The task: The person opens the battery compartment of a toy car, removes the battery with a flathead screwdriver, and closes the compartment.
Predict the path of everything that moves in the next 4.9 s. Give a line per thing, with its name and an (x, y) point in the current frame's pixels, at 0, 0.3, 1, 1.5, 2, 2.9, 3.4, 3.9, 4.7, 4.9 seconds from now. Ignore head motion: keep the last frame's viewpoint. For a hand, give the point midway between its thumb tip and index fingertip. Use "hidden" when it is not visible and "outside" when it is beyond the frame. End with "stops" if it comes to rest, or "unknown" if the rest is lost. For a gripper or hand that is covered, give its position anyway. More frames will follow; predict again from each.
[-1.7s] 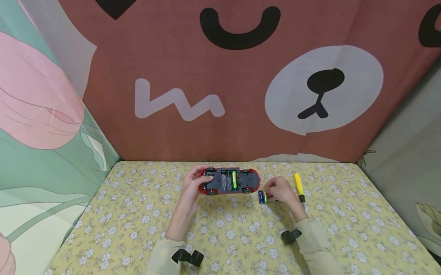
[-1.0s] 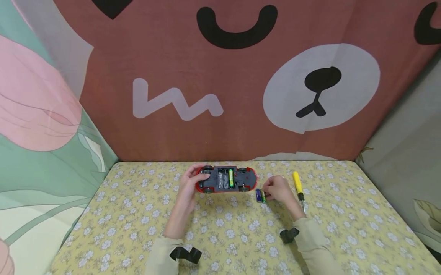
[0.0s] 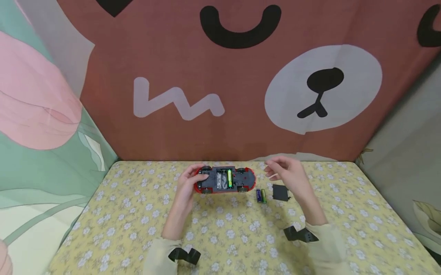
green battery: (229, 179) (232, 180) (232, 180) (234, 180) (236, 180) (238, 184) stops
left hand: (208, 171) (212, 171) (212, 171) (213, 172) (215, 172) (218, 173) stops
right hand: (268, 164) (258, 168) (241, 175) (238, 177) (239, 175) (238, 177) (239, 178) stops

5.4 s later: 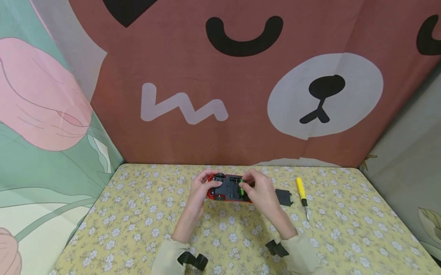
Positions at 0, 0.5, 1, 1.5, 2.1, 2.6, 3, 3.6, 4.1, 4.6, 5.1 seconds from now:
green battery: (242, 189) (247, 183) (257, 179) (263, 177) (270, 175) (276, 175) (276, 177) (276, 182) (277, 187) (276, 193) (275, 196)
right hand: (242, 183) (247, 176) (259, 170) (266, 168) (274, 165) (278, 166) (279, 168) (278, 174) (279, 179) (276, 184) (275, 187)

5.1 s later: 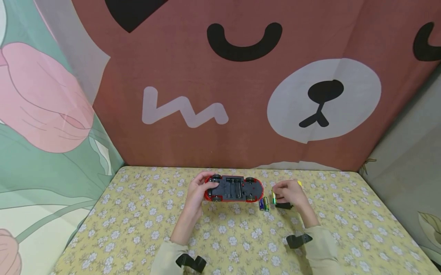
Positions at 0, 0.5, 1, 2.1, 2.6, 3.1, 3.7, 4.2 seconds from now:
right hand: (275, 189) (274, 192) (273, 194) (271, 196) (270, 196) (270, 197) (276, 189) (286, 188)

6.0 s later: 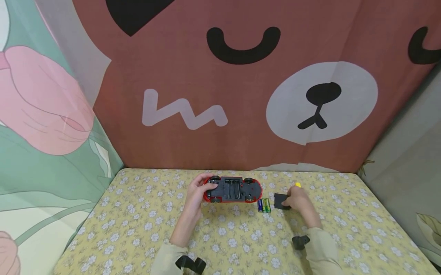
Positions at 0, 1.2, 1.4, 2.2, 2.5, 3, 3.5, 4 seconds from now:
black battery cover: hidden (280, 178) (278, 175) (265, 175) (259, 177) (248, 184) (242, 186) (239, 189)

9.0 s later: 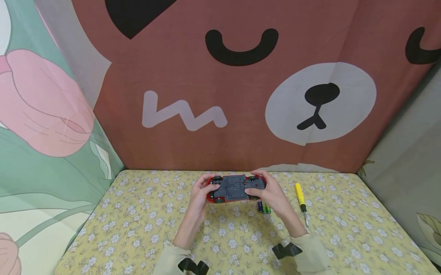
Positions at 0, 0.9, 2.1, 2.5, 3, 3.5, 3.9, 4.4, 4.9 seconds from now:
red toy car: (236, 188) (238, 177) (234, 184) (237, 186) (236, 186) (234, 193) (234, 199) (234, 201) (234, 203)
black battery cover: (236, 187) (239, 177) hidden hidden hidden hidden hidden hidden hidden
left hand: (220, 181) (216, 176) (228, 178) (233, 179) (233, 179) (232, 186) (232, 192) (232, 194) (233, 196)
right hand: (250, 181) (257, 173) (250, 173) (248, 175) (243, 177) (241, 184) (240, 190) (240, 192) (239, 194)

